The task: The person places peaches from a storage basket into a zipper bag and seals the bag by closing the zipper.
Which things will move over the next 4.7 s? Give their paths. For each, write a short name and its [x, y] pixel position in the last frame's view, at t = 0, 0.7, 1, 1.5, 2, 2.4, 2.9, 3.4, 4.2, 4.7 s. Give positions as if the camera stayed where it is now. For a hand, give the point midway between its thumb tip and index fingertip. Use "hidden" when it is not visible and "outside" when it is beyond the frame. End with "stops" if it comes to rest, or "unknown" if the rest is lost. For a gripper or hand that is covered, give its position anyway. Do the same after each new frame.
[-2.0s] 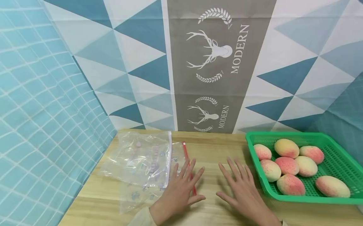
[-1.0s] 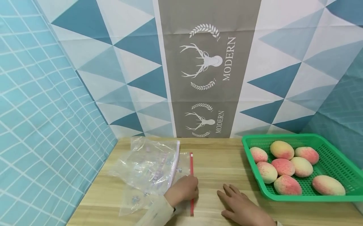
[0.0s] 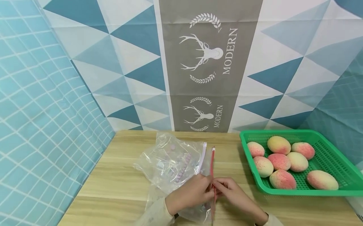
clear cartoon-print bag with red zipper: [181, 188] [183, 178] [182, 177] [179, 171] [178, 173] [179, 175] [189, 182] stops
clear bag with pale purple zipper: [171, 163] [163, 152] [152, 152] [146, 152] stops
cream and pink peach: [263, 166] [263, 166] [263, 166] [263, 166] [259, 165] [263, 162] [220, 171] [213, 177] [209, 184] [195, 180]
left hand: [208, 194] [178, 178] [180, 174] [186, 168] [186, 170] [189, 174] [193, 183] [179, 174] [183, 178] [185, 178]
right hand: [208, 188] [210, 193] [212, 186] [257, 155] [254, 165] [259, 162] [225, 167] [210, 174] [207, 185] [207, 182]

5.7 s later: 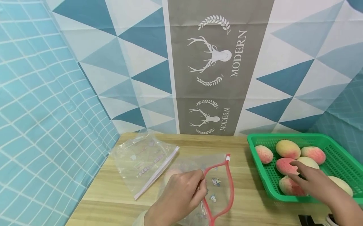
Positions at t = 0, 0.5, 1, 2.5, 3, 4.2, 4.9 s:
clear cartoon-print bag with red zipper: [199, 188] [197, 188] [199, 188] [200, 189] [202, 191] [208, 197] [213, 200]
cream and red peach with dark stem: [292, 186] hidden hidden [278, 171] [236, 200] hidden hidden
left hand: [198, 187] [197, 188] [198, 189] [200, 190] [199, 194] [202, 199] [202, 202]

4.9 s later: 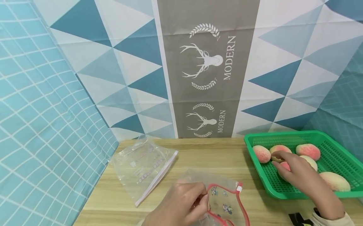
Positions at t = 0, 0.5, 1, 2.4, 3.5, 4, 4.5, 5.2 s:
clear cartoon-print bag with red zipper: [210, 200] [208, 199] [209, 200] [210, 200] [210, 201] [209, 201] [199, 202] [200, 200]
deep pink peach: [287, 169] hidden hidden [272, 160] [251, 173] [239, 188] [224, 204] [223, 205]
right hand: [269, 161] [274, 170] unknown

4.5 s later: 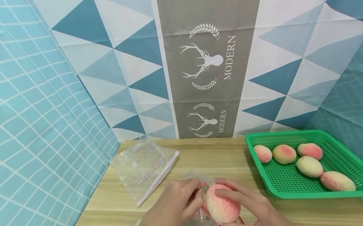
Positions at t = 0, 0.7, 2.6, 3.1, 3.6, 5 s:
clear cartoon-print bag with red zipper: [200, 202] [200, 200] [204, 203] [204, 208] [205, 209] [204, 191]
cream and red peach with dark stem: hidden hidden [217, 216] [219, 213] [219, 214] [213, 193]
deep pink peach: [223, 203] [222, 205] hidden hidden hidden [191, 198]
pale cream peach: [310, 167] [310, 167] [310, 167] [310, 167] [310, 165] [298, 167]
left hand: [196, 198] [196, 196] [205, 208] [207, 209] [208, 210] [198, 171]
right hand: [219, 210] [209, 210] unknown

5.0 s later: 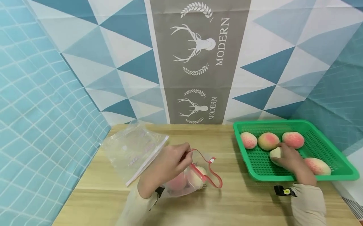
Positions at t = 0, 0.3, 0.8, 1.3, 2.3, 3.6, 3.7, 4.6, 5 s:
clear cartoon-print bag with red zipper: [189, 176] [189, 178] [189, 180] [189, 180] [183, 184] [183, 184] [183, 184] [178, 190] [183, 168]
cream and red peach with dark stem: [197, 177] [196, 181] [197, 182] [197, 182] hidden [193, 188] [192, 187] [179, 197] hidden
deep pink peach: [176, 181] [175, 185] [176, 188] [176, 188] hidden [172, 191] [171, 190] [162, 190] hidden
pale cream peach: [280, 155] [279, 146] [262, 141] [236, 154] [200, 173] [197, 169] [196, 169] [172, 174] hidden
left hand: [184, 157] [186, 164] [186, 167] [185, 168] [192, 172] [183, 168] [183, 167] [176, 217] [144, 166]
right hand: [274, 152] [275, 143] [259, 139] [236, 155] [194, 174] [198, 168] [200, 171] [209, 170] [221, 154]

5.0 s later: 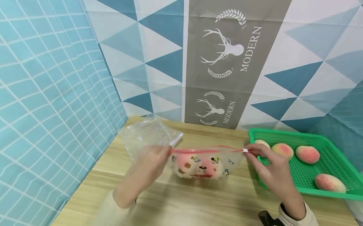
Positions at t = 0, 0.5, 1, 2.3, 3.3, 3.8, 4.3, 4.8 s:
clear cartoon-print bag with red zipper: [204, 163] [201, 163] [202, 173] [205, 175] [207, 175] [208, 170] [208, 145] [205, 141]
cream and red peach with dark stem: hidden hidden hidden hidden hidden hidden [190, 162] [188, 151]
left hand: [167, 156] [217, 158] [220, 162] [192, 161] [177, 165] [164, 159] [178, 118] [186, 135]
right hand: [242, 155] [232, 160] [227, 167] [234, 164] [239, 163] [246, 157] [239, 122] [220, 134]

